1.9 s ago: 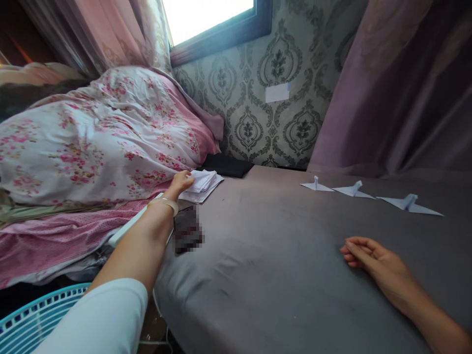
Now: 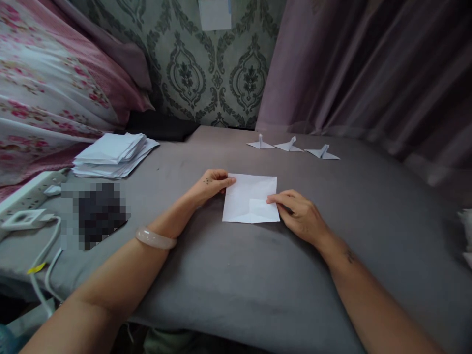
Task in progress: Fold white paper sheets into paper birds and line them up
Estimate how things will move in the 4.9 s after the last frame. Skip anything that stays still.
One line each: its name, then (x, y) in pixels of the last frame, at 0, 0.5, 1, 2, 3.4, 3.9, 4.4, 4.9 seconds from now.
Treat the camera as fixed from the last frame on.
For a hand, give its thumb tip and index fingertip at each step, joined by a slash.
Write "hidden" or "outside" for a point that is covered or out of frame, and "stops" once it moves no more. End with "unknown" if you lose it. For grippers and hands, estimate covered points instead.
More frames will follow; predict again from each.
white paper sheet: (251, 199) (253, 195) (251, 194) (248, 176) (257, 197) (256, 197) (256, 197) (264, 192)
left hand: (237, 181)/(235, 184) (237, 181)/(234, 194) (237, 194)/(226, 198) (240, 173)/(241, 179) (248, 201)/(244, 206) (250, 201)/(244, 198) (250, 200)/(244, 194) (260, 193)/(259, 187)
right hand: (279, 205)/(267, 200) (270, 200)/(270, 200) (268, 200)/(273, 188) (289, 190)/(296, 173) (265, 200)/(273, 183) (265, 199)/(274, 185) (264, 200)/(267, 178) (269, 194)/(281, 170)

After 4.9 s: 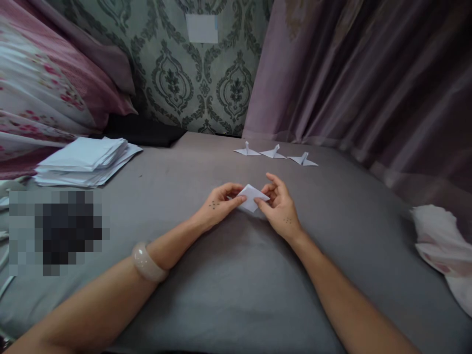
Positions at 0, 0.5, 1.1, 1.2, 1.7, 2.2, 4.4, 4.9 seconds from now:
left hand: (247, 199)/(245, 193) (232, 206)/(245, 196) (241, 204)/(239, 207) (240, 201)/(236, 206) (238, 200)/(232, 204) (234, 208)/(240, 212) (237, 203)/(238, 207) (239, 203)/(236, 208)
right hand: (255, 199)/(266, 176) (259, 201)/(266, 193) (257, 209)/(254, 210) (256, 204)/(257, 209) (256, 204)/(260, 208) (254, 210)/(247, 205) unknown

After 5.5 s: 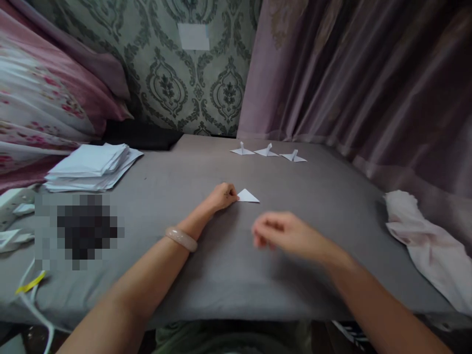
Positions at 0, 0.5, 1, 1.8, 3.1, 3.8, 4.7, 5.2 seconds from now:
white paper sheet: (247, 197) (241, 195) (244, 197) (242, 182) (242, 195) (249, 191) stops
left hand: (238, 198)/(235, 199) (233, 198)/(234, 198) (231, 200)/(235, 199) (235, 181)/(232, 181) (243, 181)/(244, 185) (244, 182)/(244, 181) (240, 179)/(239, 186) (239, 181)/(234, 185)
right hand: (258, 241)/(257, 246) (240, 198)/(246, 194) (254, 202)/(251, 193) (248, 190)/(242, 188) (250, 188)/(247, 189) (259, 190)/(255, 187) (252, 194)/(246, 193) (249, 197)/(247, 195)

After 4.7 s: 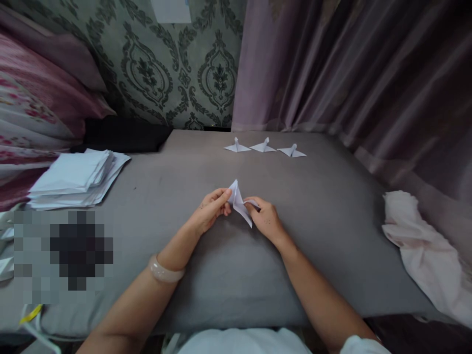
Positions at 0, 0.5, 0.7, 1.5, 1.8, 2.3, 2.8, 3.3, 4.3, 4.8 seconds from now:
white paper sheet: (239, 203) (240, 199) (241, 198) (239, 206) (237, 196) (229, 193) (231, 191) (227, 189) (230, 188) (231, 189)
left hand: (232, 191)/(233, 196) (232, 193)/(228, 195) (237, 196)/(235, 192) (247, 206)/(224, 177) (225, 191)/(220, 185) unknown
right hand: (246, 203)/(241, 201) (243, 207)/(241, 203) (243, 205)/(240, 200) (244, 205)/(238, 198) (249, 198)/(251, 190) (251, 206)/(244, 191) (249, 208)/(243, 190) (248, 209)/(240, 194) (249, 203)/(247, 193) (259, 199)/(258, 189)

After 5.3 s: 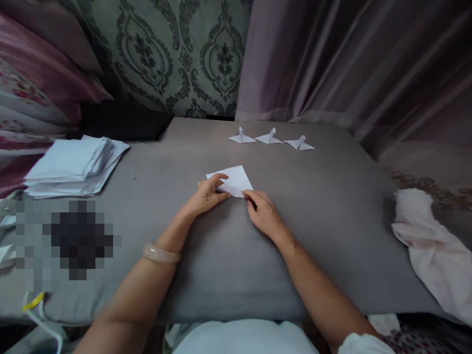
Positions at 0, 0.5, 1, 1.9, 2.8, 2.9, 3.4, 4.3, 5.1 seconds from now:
left hand: (230, 194)/(229, 179) (230, 184)/(222, 167) (237, 194)/(240, 196) (233, 200)/(250, 197) (230, 201)/(242, 199) (229, 200)/(240, 200) (230, 199)/(237, 201) (236, 198)/(237, 200) (222, 188)/(230, 181)
right hand: (252, 201)/(240, 193) (252, 202)/(245, 184) (253, 202)/(252, 182) (260, 196)/(263, 187) (251, 196)/(259, 186) (255, 197)/(259, 187) (251, 193)/(251, 190) (253, 199)/(251, 199) (255, 198)/(246, 196)

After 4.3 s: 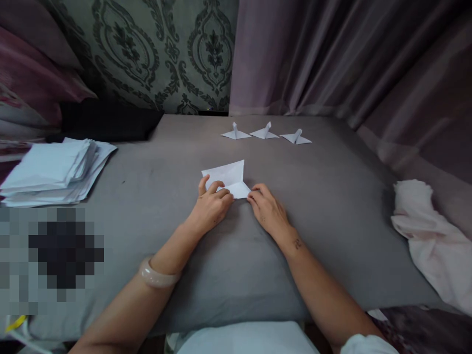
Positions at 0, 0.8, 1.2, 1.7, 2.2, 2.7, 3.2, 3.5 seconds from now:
white paper sheet: (229, 179) (231, 178) (232, 177) (231, 176) (240, 177) stops
left hand: (232, 198)/(233, 201) (217, 188)/(225, 181) (218, 185)/(214, 175) (220, 183)/(214, 187) (230, 193)/(238, 188) (233, 197)/(241, 193) (232, 201)/(245, 197) (241, 206)/(248, 197)
right hand: (250, 199)/(247, 198) (252, 197)/(243, 196) (251, 205)/(241, 201) (253, 209)/(237, 197) (251, 208)/(237, 201) (255, 207)/(242, 200) (265, 195)/(259, 184) (264, 193)/(262, 184)

